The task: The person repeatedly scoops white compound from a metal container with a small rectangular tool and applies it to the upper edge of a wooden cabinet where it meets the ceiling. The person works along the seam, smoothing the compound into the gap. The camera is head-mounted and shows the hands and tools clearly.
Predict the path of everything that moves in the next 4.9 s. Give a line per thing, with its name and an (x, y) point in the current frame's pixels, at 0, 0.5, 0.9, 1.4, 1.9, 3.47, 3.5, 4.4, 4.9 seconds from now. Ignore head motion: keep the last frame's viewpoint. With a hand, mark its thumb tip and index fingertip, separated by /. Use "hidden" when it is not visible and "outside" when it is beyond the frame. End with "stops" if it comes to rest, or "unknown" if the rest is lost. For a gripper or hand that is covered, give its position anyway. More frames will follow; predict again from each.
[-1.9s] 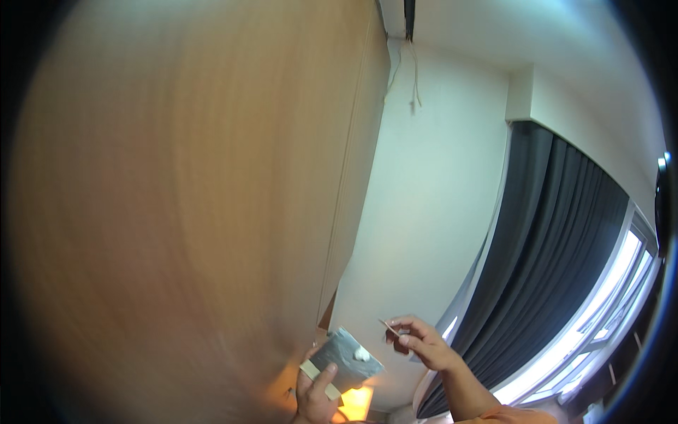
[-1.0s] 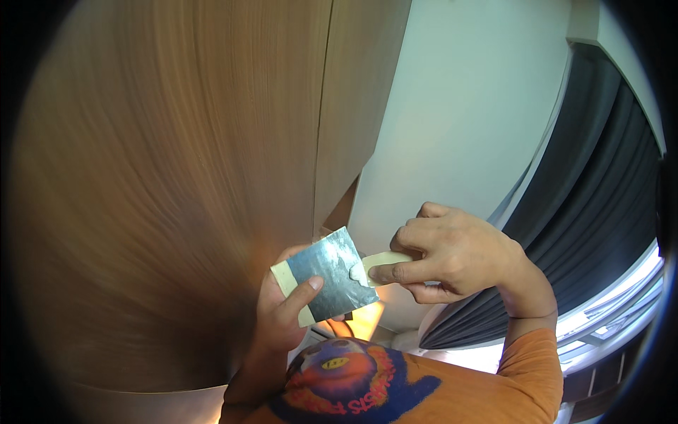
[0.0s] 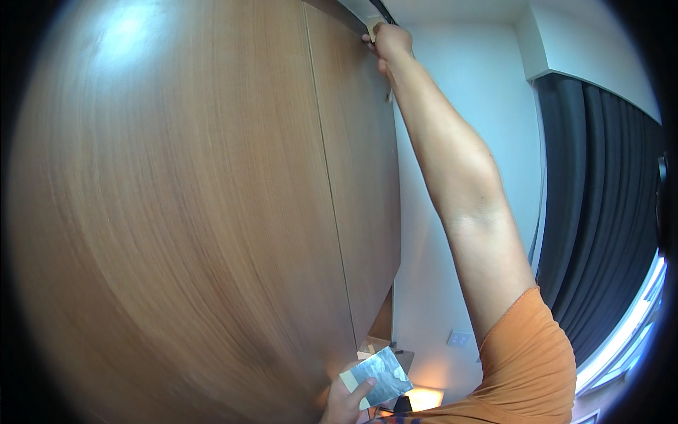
wide metal scraper with cream grip: (377, 378) (374, 382) (375, 381) (377, 380) (393, 359) (383, 397) (382, 396) (381, 390) (381, 390)
small yellow plastic spreader: (373, 30) (387, 27) (379, 22) (382, 16) (439, 323) (476, 352) (477, 352) (453, 356) (429, 387)
left hand: (372, 382)/(372, 363) (369, 384)/(367, 366) (370, 383)/(368, 365) (373, 383)/(369, 364) (380, 362)/(386, 345) (382, 405)/(377, 404) (382, 403)/(376, 402) (425, 380)/(412, 369) (423, 394)/(417, 392)
right hand: (377, 28)/(372, 30) (389, 29)/(382, 27) (378, 27)/(381, 23) (375, 21)/(386, 20) (453, 330)/(439, 316) (485, 350)/(477, 347) (485, 351)/(478, 348) (461, 355)/(455, 354) (435, 383)/(423, 382)

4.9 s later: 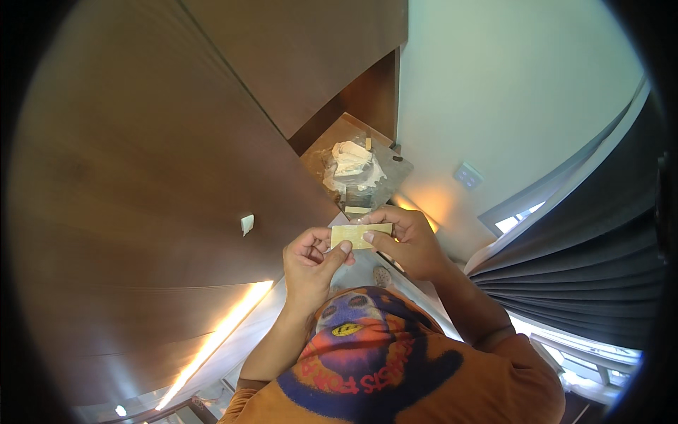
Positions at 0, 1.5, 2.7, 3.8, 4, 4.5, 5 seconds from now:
small yellow plastic spreader: (360, 236) hidden (348, 202) (282, 266) (239, 324) (240, 420) outside
small dark cutter blade: hidden hidden hidden hidden hidden (245, 404) outside
left hand: (345, 243)/(343, 234) (224, 283)/(219, 285) (351, 225)/(342, 212) (280, 279)/(280, 280) (245, 334)/(244, 332) (244, 422)/(246, 416) outside

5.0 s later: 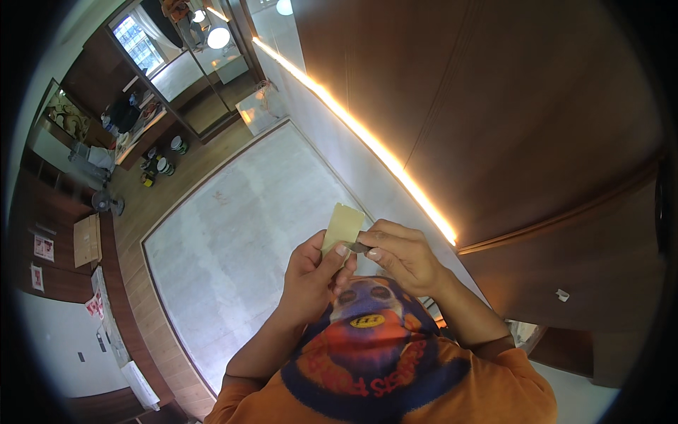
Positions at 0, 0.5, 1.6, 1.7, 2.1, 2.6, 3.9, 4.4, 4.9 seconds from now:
small yellow plastic spreader: (342, 230) (358, 210) (344, 157) (392, 174) (461, 229) (386, 386) outside outside outside
small dark cutter blade: (361, 247) (422, 216) (386, 204) (415, 218) (463, 295) (320, 376) (173, 413) (171, 401) (181, 396)
left hand: (344, 241)/(356, 245) (357, 219)/(355, 225) (338, 153)/(335, 161) (387, 169)/(381, 177) (461, 223)/(452, 223) (391, 382)/(393, 378) outside outside outside
right hand: (374, 252)/(357, 234) (418, 221)/(402, 208) (388, 220)/(379, 217) (416, 233)/(407, 227) (454, 305)/(451, 295) (312, 370)/(318, 366) (173, 413)/(179, 414) (172, 402)/(177, 404) (182, 398)/(187, 399)

